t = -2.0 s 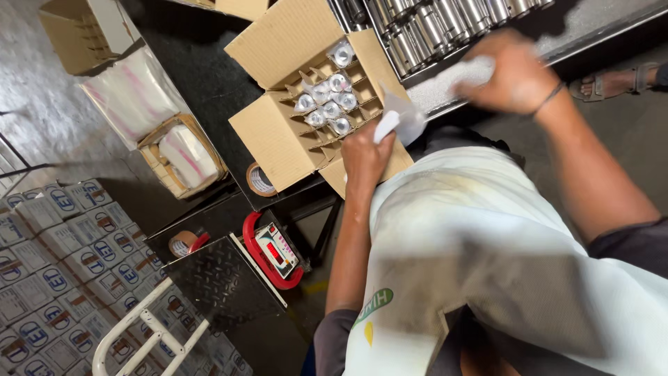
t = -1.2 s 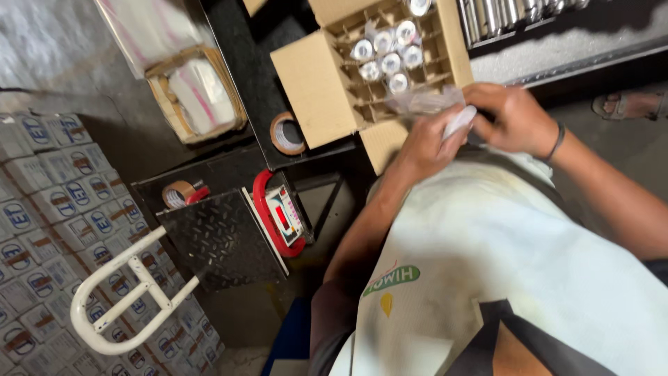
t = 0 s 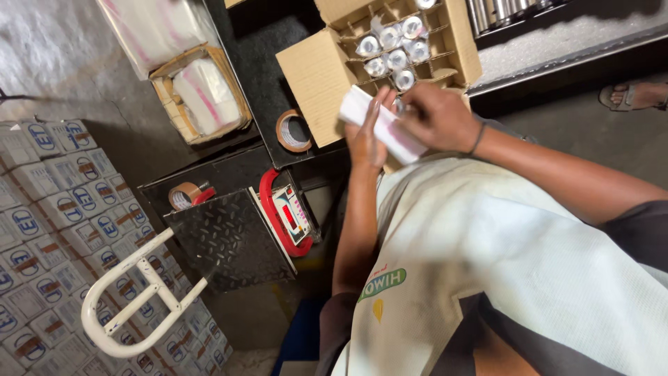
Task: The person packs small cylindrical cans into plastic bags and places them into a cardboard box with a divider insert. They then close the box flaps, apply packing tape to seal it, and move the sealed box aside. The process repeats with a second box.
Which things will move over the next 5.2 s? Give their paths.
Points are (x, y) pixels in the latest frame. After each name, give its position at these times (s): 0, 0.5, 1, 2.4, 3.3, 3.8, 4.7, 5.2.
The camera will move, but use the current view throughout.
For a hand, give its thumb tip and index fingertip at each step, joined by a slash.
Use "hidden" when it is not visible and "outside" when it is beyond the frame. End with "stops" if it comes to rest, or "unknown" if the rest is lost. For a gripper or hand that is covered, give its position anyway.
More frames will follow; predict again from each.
bundle of plastic bags: (382, 125) (415, 133) (397, 96) (416, 128) (390, 115) (368, 154) (417, 91) (381, 94)
steel can: hidden hidden (475, 60) hidden hidden (385, 104) stops
steel can: hidden hidden hidden hidden (407, 84) (370, 79) (377, 81) (377, 81)
clear plastic bag: hidden (446, 117) (421, 80) hidden hidden (385, 104) stops
clear plastic bag: hidden hidden hidden (428, 88) (399, 88) (370, 79) (377, 81) (377, 81)
clear plastic bag: hidden hidden hidden hidden hidden hidden (439, 83) (404, 64)
left hand: (376, 109)/(377, 96) (428, 102)/(418, 103) (411, 94)/(401, 93) (427, 92)/(423, 89) (383, 96)/(393, 88) (357, 126)/(360, 124) (438, 75)/(435, 79) (395, 89)/(384, 96)
right hand: (407, 107)/(414, 99) (449, 105)/(450, 61) (497, 49)/(478, 64) (449, 80)/(441, 42) (421, 90)/(414, 81) (374, 90)/(362, 80) (452, 88)/(435, 68) (477, 19)/outside

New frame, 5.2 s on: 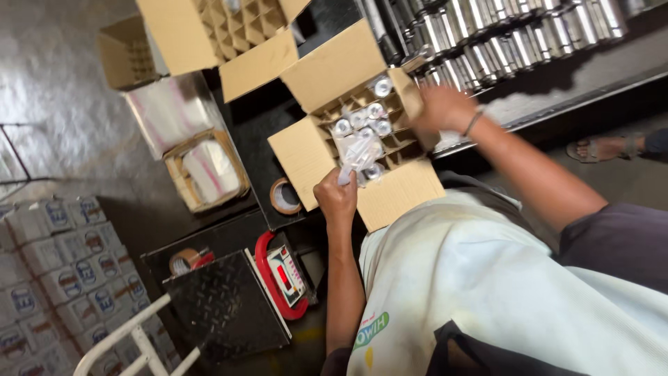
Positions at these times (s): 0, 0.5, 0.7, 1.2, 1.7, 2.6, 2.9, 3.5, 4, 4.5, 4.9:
bundle of plastic bags: (344, 175) (351, 171) (380, 174) (337, 218) (334, 202) hidden hidden hidden hidden hidden hidden
steel can: hidden (407, 115) (379, 147) (334, 157) (335, 153) (336, 148) stops
steel can: hidden hidden hidden hidden hidden hidden (437, 98) (360, 156) (364, 158) (359, 152) (359, 152)
clear plastic bag: (360, 153) (366, 150) (355, 147) (332, 159) (334, 156) (337, 150) stops
clear plastic bag: hidden hidden hidden hidden hidden (368, 167) (381, 155) (351, 157) (363, 159) (364, 155) hidden
left hand: (355, 171)/(347, 176) (358, 163)/(355, 173) (376, 170)/(378, 164) (320, 192)/(326, 197) (329, 174)/(332, 176) (362, 171)/(355, 177) (368, 156)/(364, 165) (329, 179)/(338, 185) (319, 202)/(329, 208) (220, 186)/(214, 186) (217, 181)/(210, 182)
right hand: (410, 120)/(410, 82) (412, 111)/(419, 116) (394, 157)/(389, 144) (330, 166)/(319, 154) (334, 157)/(314, 138) (438, 113)/(455, 81) (448, 105)/(450, 115) (369, 166)/(365, 151) (361, 169)/(367, 156) (365, 158)/(376, 156) (361, 157)/(368, 154)

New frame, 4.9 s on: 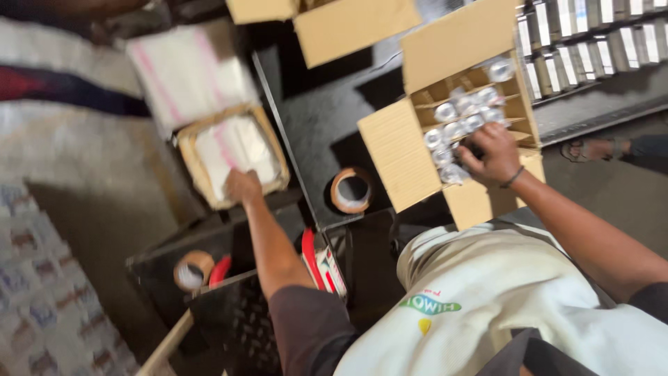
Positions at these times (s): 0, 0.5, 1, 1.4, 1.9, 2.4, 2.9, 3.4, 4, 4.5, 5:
thick bundle of pink-striped plastic bags: (238, 149) (243, 147) (341, 147) (460, 145) (469, 136) (518, 161) (527, 168) (530, 166) (521, 153) (512, 167) (488, 141)
left hand: (248, 170)/(239, 172) (239, 167)/(236, 175) (359, 169)/(352, 155) (476, 145)/(479, 136) (487, 135)/(486, 128) (532, 175)/(509, 128) (542, 184)/(521, 147) (539, 182)/(536, 147) (523, 165)/(529, 153) (493, 181)/(513, 159) (507, 106)/(500, 94)
right hand: (460, 149)/(471, 146) (458, 148)/(469, 141) (453, 166)/(451, 133) (531, 174)/(527, 122) (528, 155)/(514, 120) (572, 155)/(543, 125) (578, 156)/(560, 136) (586, 153)/(580, 124) (569, 155)/(550, 143) (572, 162)/(553, 154) (558, 172)/(546, 138)

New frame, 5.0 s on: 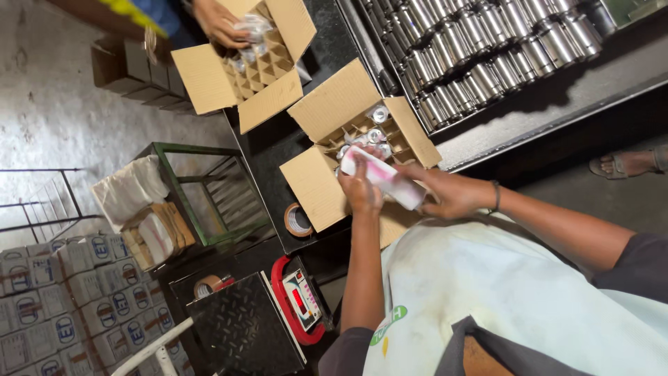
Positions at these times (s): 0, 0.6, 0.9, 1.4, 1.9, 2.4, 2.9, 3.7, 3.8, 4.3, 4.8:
thick bundle of pink-striped plastic bags: (382, 178) (371, 164) (395, 180) (401, 151) (367, 167) (365, 208) (364, 230) (368, 189) (368, 183) (335, 190) (382, 186)
steel can: hidden hidden hidden hidden hidden (394, 186) (331, 159) stops
steel can: hidden hidden hidden hidden hidden hidden hidden hidden hidden (460, 56) (384, 158)
clear plastic bag: hidden hidden hidden (425, 154) (379, 153) (382, 185) (333, 158) (335, 159) (335, 159) (335, 159) hidden
clear plastic bag: hidden hidden hidden hidden hidden hidden hidden (390, 158) (393, 167) (359, 182) (350, 163)
left hand: (361, 152)/(365, 143) (355, 149)/(359, 144) (380, 160)/(382, 153) (409, 155)/(402, 154) (379, 160)/(376, 167) (352, 185)/(356, 183) (353, 215)/(356, 206) (387, 182)/(382, 180) (387, 182)/(381, 178) (344, 182)/(344, 187) (378, 180)/(375, 172)
right hand: (417, 199)/(394, 172) (384, 173)/(376, 157) (396, 164)/(395, 159) (421, 166)/(417, 150) unknown

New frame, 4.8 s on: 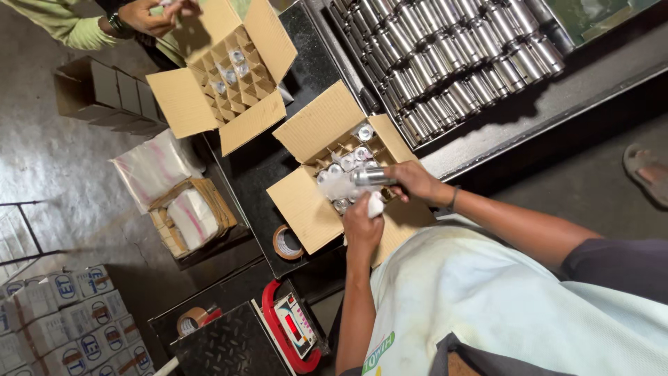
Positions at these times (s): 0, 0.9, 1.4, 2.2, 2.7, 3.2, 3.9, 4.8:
thick bundle of pink-striped plastic bags: (374, 205) (355, 252) (350, 217) (346, 196) (352, 245) (373, 227) (343, 203) (364, 235)
steel can: (374, 176) (318, 168) stops
steel can: hidden hidden hidden (390, 175) (360, 157) (328, 159) stops
steel can: hidden hidden hidden hidden hidden hidden (410, 89) (340, 150)
clear plastic bag: (340, 184) (318, 168) stops
clear plastic bag: hidden hidden (388, 202) (361, 183) (347, 156) (328, 159) stops
clear plastic bag: hidden hidden hidden hidden hidden (366, 200) (367, 181) (340, 150)
left hand: (369, 199)/(366, 191) (343, 235)/(346, 226) (359, 194)/(360, 191) (362, 186)/(361, 189) (337, 218)/(341, 218) (349, 208)/(349, 197) (353, 196)/(352, 200) (357, 216)/(359, 207)
right hand: (385, 177)/(387, 183) (326, 177)/(310, 148) (380, 189)/(377, 175) (406, 163)/(404, 169) (356, 173)/(353, 153) (366, 192)/(372, 194) (402, 90)/(422, 86) (355, 167)/(341, 131)

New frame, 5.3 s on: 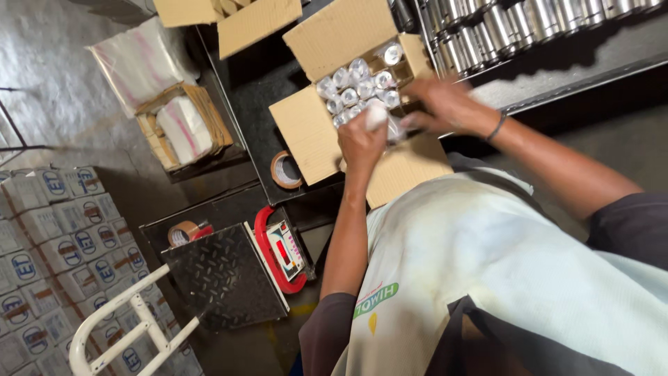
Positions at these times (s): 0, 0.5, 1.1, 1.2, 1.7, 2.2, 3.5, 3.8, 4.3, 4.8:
thick bundle of pink-striped plastic bags: (374, 116) (361, 125) (360, 161) (366, 166) (373, 148) (365, 123) (352, 156) (359, 156) (352, 173) (388, 126)
steel can: hidden hidden (409, 91) (401, 56) (373, 63) stops
steel can: hidden hidden hidden hidden hidden (496, 46) (394, 140) (407, 131) (384, 143) hidden
clear plastic bag: (395, 125) (383, 108) (392, 89) (384, 49) (373, 63) stops
clear plastic bag: hidden hidden hidden hidden (406, 115) (395, 114) (378, 145) (395, 129) (384, 145) hidden
left hand: (389, 119)/(388, 122) (375, 118)/(372, 119) (355, 128)/(361, 129) (360, 137)/(362, 134) (380, 120)/(382, 116) (380, 122)/(372, 129) (366, 149)/(359, 145) (385, 148)/(365, 141) (354, 152)/(354, 141) (397, 135)/(393, 136)
right hand: (402, 131)/(398, 107) (453, 17)/(458, 16) (404, 96)/(405, 81) (398, 59)/(401, 47) (407, 112)/(412, 117) (480, 45)/(496, 30) (392, 143)/(393, 132) (403, 135)/(404, 124) (393, 143)/(390, 130) (409, 143)/(405, 120)

